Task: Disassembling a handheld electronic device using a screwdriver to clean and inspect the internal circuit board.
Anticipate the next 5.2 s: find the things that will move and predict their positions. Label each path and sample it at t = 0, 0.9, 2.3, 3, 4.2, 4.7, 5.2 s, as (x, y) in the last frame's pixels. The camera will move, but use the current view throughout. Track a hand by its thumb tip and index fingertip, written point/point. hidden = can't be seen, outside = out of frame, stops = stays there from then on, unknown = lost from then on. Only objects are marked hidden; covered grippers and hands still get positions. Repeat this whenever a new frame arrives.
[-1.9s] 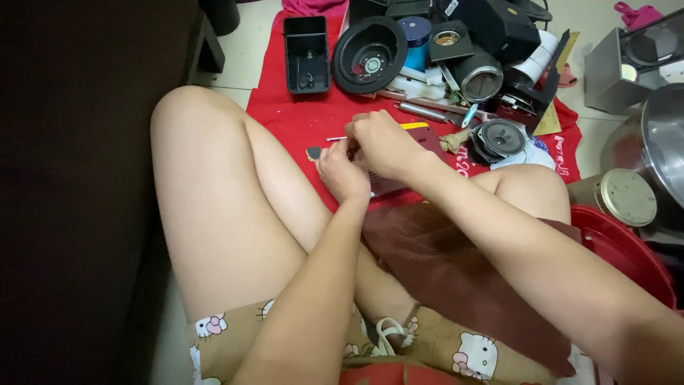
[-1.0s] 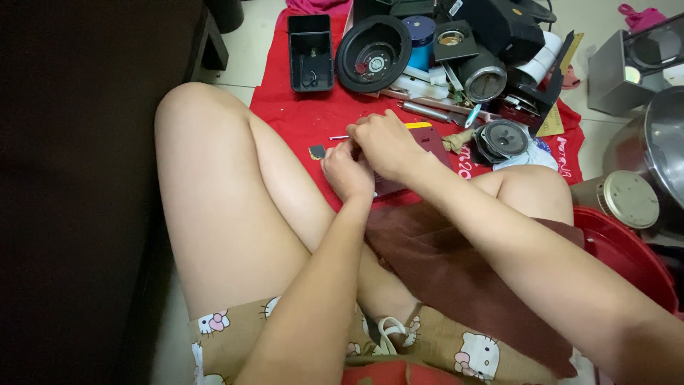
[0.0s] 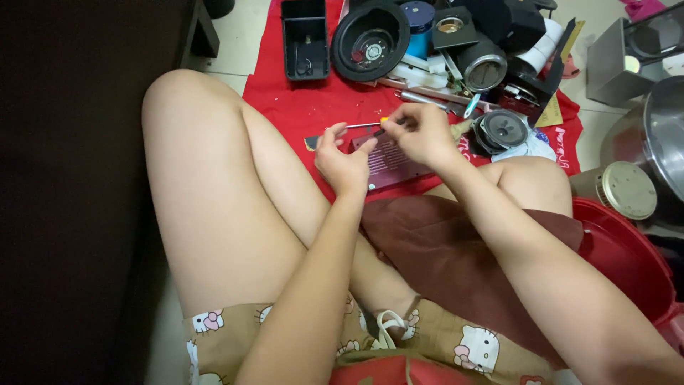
maroon back cover with white text: (393, 160) (409, 143) (447, 150) (408, 137) (396, 145) (418, 142) (458, 111)
maroon casing half with circuit board: hidden hidden (448, 141) (448, 141) (448, 141) (448, 141) (406, 153)
small black precision screwdriver: (383, 130) (368, 112) stops
left hand: (377, 143)/(346, 127) (383, 176)/(378, 118) (378, 144)/(358, 150) (416, 207)/(401, 195) (403, 144)/(401, 151) (336, 102)/(338, 103) (382, 146)/(379, 148)
right hand: (390, 126)/(389, 129) (482, 137)/(484, 129) (487, 119)/(454, 120) (403, 131)/(408, 111) (404, 147)/(400, 132) (432, 130)/(421, 114) (501, 109)/(478, 102)

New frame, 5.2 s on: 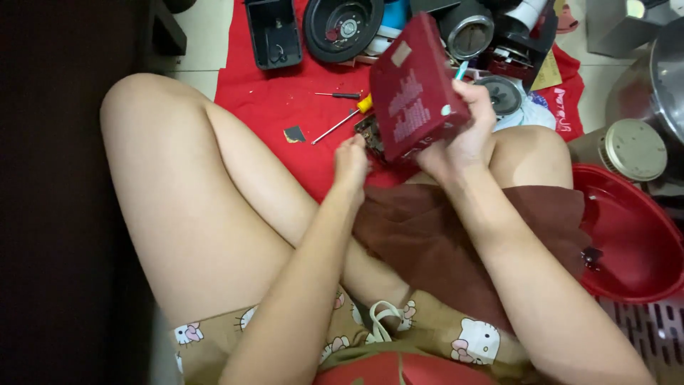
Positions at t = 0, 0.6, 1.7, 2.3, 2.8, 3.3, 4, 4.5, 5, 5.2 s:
maroon back cover with white text: (415, 90) (334, 110) (407, 76) (471, 78) (487, 76) (499, 84) (496, 93) (449, 105) (552, 98) (586, 115)
maroon casing half with circuit board: (374, 137) (398, 79) (457, 37) (537, 48) (527, 56) (549, 70) (472, 103) stops
small round black speaker: hidden hidden (397, 131) (424, 130) (420, 130) (425, 130) (430, 120) stops
left hand: (351, 131)/(349, 133) (421, 119)/(438, 107) (437, 134)/(447, 123) (464, 138)/(459, 123) (460, 128)/(448, 121) (464, 135)/(448, 124) (383, 76)/(354, 62) (406, 90)/(398, 84) (325, 131)/(320, 130) (322, 135)/(316, 133)
right hand: (461, 84)/(437, 78) (314, 141)/(333, 90) (427, 65)/(414, 60) (494, 68)/(481, 69) (518, 65)/(496, 61) (537, 74)/(509, 66) (537, 82)/(509, 78) (457, 105)/(452, 90) (613, 89)/(589, 77) (659, 121)/(605, 86)

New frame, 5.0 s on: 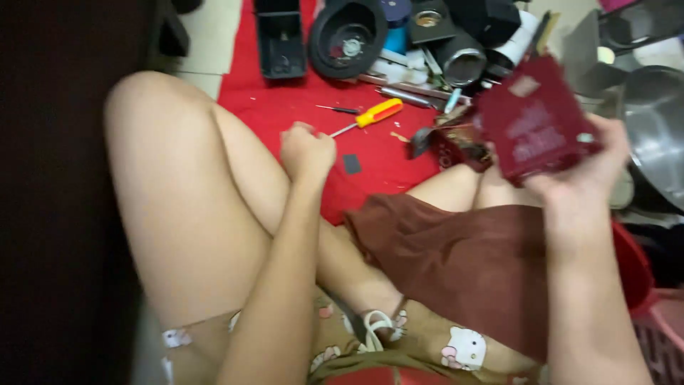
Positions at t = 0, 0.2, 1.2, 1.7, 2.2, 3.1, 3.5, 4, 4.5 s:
maroon back cover with white text: (534, 120) (561, 137) (504, 128) stops
left hand: (317, 138)/(311, 137) (314, 142)/(308, 139) (293, 142)/(292, 142) (308, 151)/(310, 146) (318, 143)/(320, 140) (329, 142)/(327, 139) (336, 144)/(330, 138) (339, 137)/(333, 139) (324, 158)/(314, 129)
right hand: (593, 115)/(571, 103) (629, 146)/(582, 112) (398, 173)/(397, 174) (406, 173)/(407, 167) (365, 123)/(366, 125) (365, 118)/(372, 125) (359, 137)/(370, 115) (345, 128)/(342, 125) (329, 80)/(318, 80)

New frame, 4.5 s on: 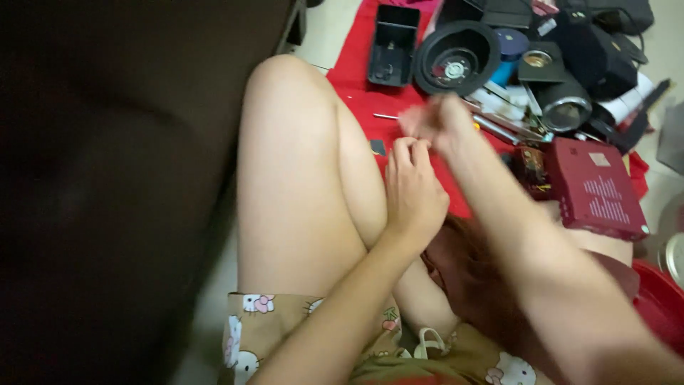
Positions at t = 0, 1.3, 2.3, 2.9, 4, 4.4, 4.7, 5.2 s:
maroon back cover with white text: (596, 188) (596, 188) (560, 156) (500, 162) (442, 180) (413, 159) (403, 154) (400, 146)
maroon casing half with circuit board: (534, 171) (534, 171) (534, 171) (534, 171) (518, 163) (525, 165) (519, 164) (522, 155)
left hand: (431, 175)/(432, 147) (506, 225)/(473, 217) (475, 208)/(465, 211) (465, 162)/(444, 177) (452, 163)/(438, 146) (410, 131)/(409, 138) (400, 124)/(393, 133) (396, 114)/(398, 114)
right hand: (436, 102)/(424, 100) (573, 221)/(573, 210) (525, 189)/(615, 171) (489, 215)/(543, 167) (569, 169)/(578, 177) (585, 173)/(585, 176) (577, 170)/(578, 172) (572, 159)/(579, 154)

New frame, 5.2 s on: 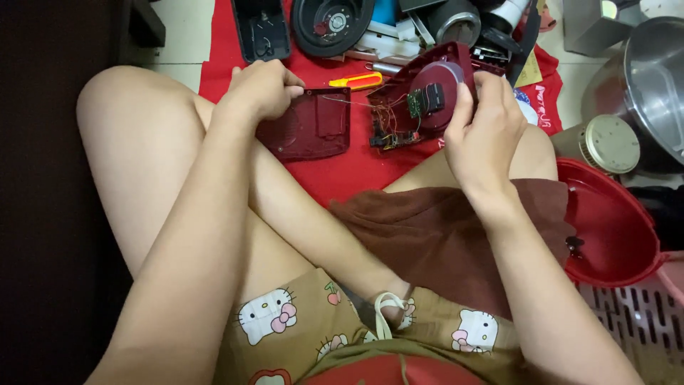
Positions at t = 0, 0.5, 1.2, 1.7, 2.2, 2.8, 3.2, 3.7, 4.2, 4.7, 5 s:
maroon back cover with white text: (306, 124) (301, 126) (297, 153) stops
maroon casing half with circuit board: (421, 98) (378, 145) (357, 158) (347, 161) (340, 141) (277, 78) (283, 85) (356, 100) (384, 117) (389, 122) (379, 126)
small round black speaker: (389, 104) (389, 104) (389, 104) (385, 128) (384, 106) (324, 150) (307, 164) (307, 164) (321, 170) (315, 175) (315, 176)
left hand: (295, 91)/(300, 89) (287, 95)/(295, 93) (320, 149)/(366, 122) (347, 141)/(354, 135) (336, 115)/(347, 108) (243, 48)/(257, 46) (247, 59)/(264, 51) (300, 101)/(311, 32) (315, 163)/(310, 145) (334, 176)/(305, 109) (327, 179)/(311, 115)
right hand: (464, 88)/(469, 82) (391, 162)/(403, 136) (348, 174)/(368, 148) (389, 154)/(401, 116) (375, 132)/(400, 94) (320, 173)/(337, 139) (351, 149)/(359, 125) (374, 117)/(390, 109) (425, 110)/(423, 133) (426, 111)/(421, 132) (423, 120)/(415, 142)

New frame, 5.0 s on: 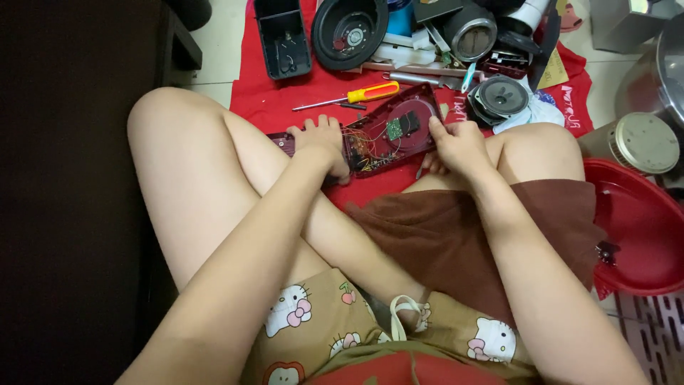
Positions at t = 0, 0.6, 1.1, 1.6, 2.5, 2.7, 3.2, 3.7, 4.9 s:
maroon casing half with circuit board: (393, 130) (366, 147) (366, 147) (366, 147) (366, 147) (366, 147) (366, 147) (366, 147) (362, 142)
small black precision screwdriver: (352, 106) (352, 106) (346, 100) (367, 110) (369, 105) (361, 106) (359, 109) (357, 111) hidden
small round black speaker: (330, 179) hidden hidden (299, 154) stops
left hand: (342, 182)/(327, 122) (312, 140)/(301, 117) (335, 165)/(307, 142) (331, 161)/(330, 162) (363, 167)/(360, 139) (361, 171)/(355, 141) (364, 173)/(356, 141) (364, 168)/(355, 141) (383, 152)/(380, 153)
right hand: (434, 122)/(428, 145) (396, 144)/(405, 141) (367, 104)/(367, 98) (395, 129)/(400, 123) (385, 119)/(384, 120) (386, 122)/(388, 119) (382, 124)/(383, 128) (380, 127)/(379, 131) (379, 148)/(388, 148)

